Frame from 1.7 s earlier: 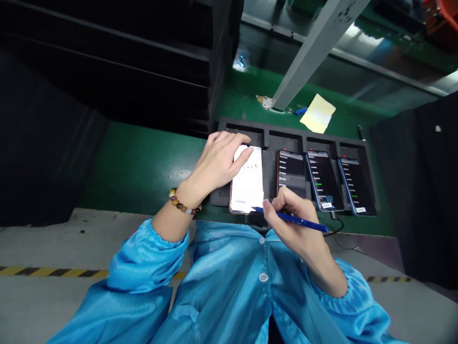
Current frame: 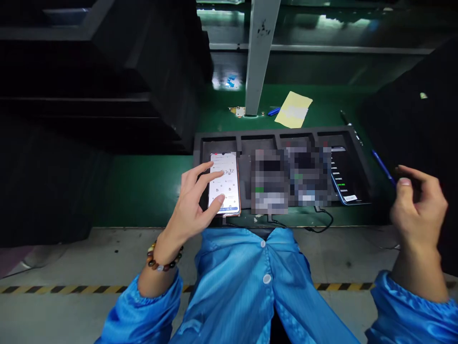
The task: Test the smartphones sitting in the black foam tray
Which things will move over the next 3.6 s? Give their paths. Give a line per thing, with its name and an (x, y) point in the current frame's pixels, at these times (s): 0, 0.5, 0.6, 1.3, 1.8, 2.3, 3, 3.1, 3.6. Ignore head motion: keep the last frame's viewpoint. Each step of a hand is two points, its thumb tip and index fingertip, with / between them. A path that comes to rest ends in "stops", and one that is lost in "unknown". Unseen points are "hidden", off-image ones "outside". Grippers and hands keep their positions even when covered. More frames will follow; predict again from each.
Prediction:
black cables: (323, 224) (323, 224) (323, 224) (320, 216) (283, 225) (283, 231) (383, 149) (369, 135) (379, 130)
left hand: (223, 197)/(224, 176) (221, 200)/(230, 184) (211, 203)/(219, 192) (276, 230)/(281, 225) (275, 212)/(277, 219) (276, 219)/(277, 226) (188, 212)/(194, 215) (197, 214)/(201, 215) (231, 216)/(235, 219)
right hand: (395, 182)/(399, 168) (389, 186)/(381, 173) (396, 198)/(388, 186) (311, 207)/(312, 212) (284, 227)/(279, 220) (279, 232)/(284, 243) (367, 108)/(366, 120) (355, 110)/(357, 116) (308, 222)/(303, 218)

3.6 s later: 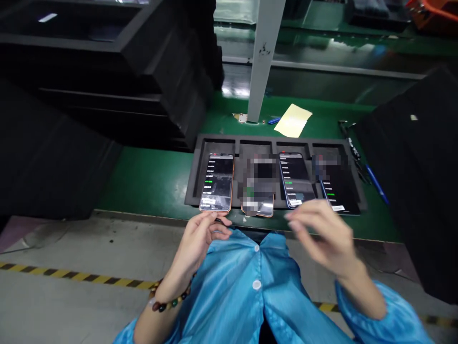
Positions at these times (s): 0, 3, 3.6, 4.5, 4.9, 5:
black foam tray with phones: hidden (276, 172) (268, 180) stops
orange-edged smartphone: hidden (248, 168) (253, 183) (247, 176) stops
left hand: (220, 212)/(225, 217) (173, 158)/(176, 168) (261, 219)/(268, 198) (246, 189)/(255, 153) (205, 180)/(203, 158) (202, 179)/(198, 159)
right hand: (291, 225)/(285, 219) (399, 181)/(383, 196) (362, 189)/(356, 176) (363, 204)/(349, 188) (334, 218)/(319, 200) (320, 215)/(303, 200)

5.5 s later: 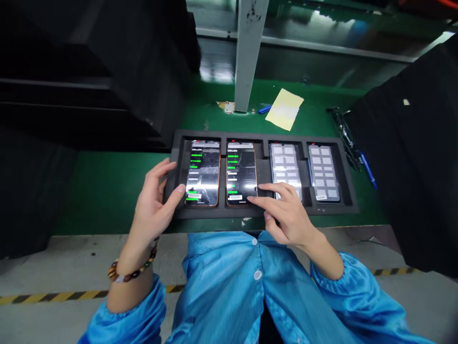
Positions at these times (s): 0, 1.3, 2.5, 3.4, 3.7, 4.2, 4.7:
left hand: (186, 188)/(175, 165) (212, 188)/(198, 158) (253, 216)/(238, 185) (263, 238)/(241, 204) (260, 244)/(239, 212) (255, 237)/(239, 205) (254, 240)/(251, 212)
right hand: (271, 213)/(248, 198) (322, 175)/(320, 155) (291, 210)/(275, 195) (295, 226)/(279, 211) (296, 226)/(280, 213) (296, 225)/(281, 212) (315, 221)/(305, 210)

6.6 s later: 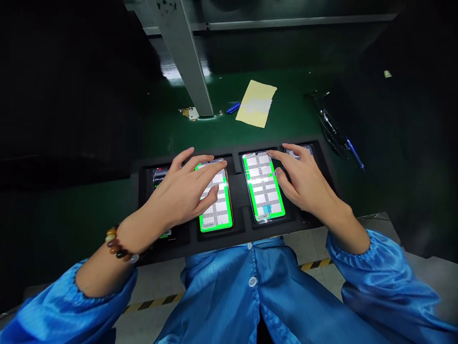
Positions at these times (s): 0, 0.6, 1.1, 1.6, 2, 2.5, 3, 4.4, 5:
left hand: (216, 186)/(227, 165) (197, 189)/(205, 167) (205, 184)/(212, 165) (206, 209)/(217, 188) (210, 242)/(223, 224) (201, 240)/(213, 229) (219, 235)/(230, 220) (195, 219)/(201, 200) (200, 213)/(205, 193)
right hand: (280, 171)/(268, 154) (254, 174)/(242, 160) (273, 169)/(260, 156) (274, 194)/(258, 177) (286, 223)/(267, 208) (286, 228)/(266, 212) (297, 220)/(280, 203) (288, 206)/(272, 189) (282, 195)/(266, 180)

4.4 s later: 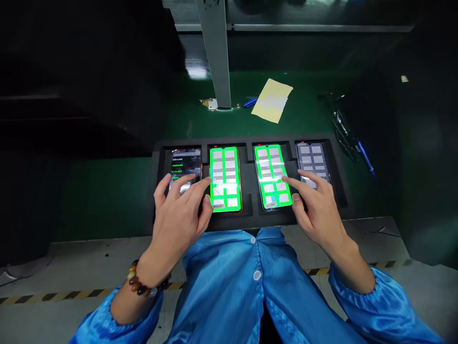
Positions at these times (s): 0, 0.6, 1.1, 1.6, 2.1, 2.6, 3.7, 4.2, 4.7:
left hand: (208, 198)/(214, 181) (212, 193)/(218, 176) (210, 187)/(218, 171) (227, 177)/(232, 161) (215, 179)/(218, 163) (237, 178)/(242, 161) (217, 177)/(220, 161) (222, 189)/(225, 171) (221, 191)/(223, 173)
right hand: (296, 196)/(282, 179) (290, 185)/(276, 170) (298, 181)/(283, 167) (284, 175)/(271, 160) (286, 171)/(275, 157) (285, 172)/(274, 157) (286, 178)/(274, 160) stops

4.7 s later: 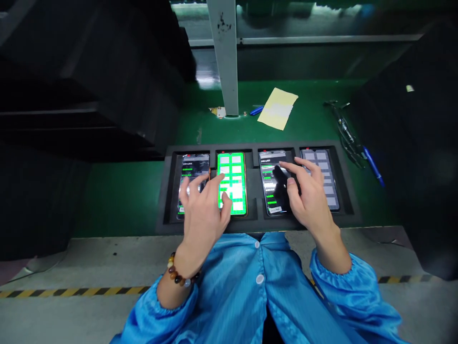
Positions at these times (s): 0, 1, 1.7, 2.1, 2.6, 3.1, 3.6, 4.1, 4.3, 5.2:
left hand: (228, 195)/(230, 177) (179, 184)/(177, 168) (180, 185)/(178, 172) (181, 186)/(178, 173) (181, 185)/(179, 172) (180, 185)/(177, 171) stops
right hand: (292, 181)/(280, 165) (314, 165)/(303, 153) (329, 230)/(313, 208) (351, 227)/(338, 208) (342, 191)/(331, 174) (324, 165)/(313, 151) (326, 166)/(313, 151) (336, 210)/(322, 188) (339, 228)/(326, 204) (339, 204)/(327, 184)

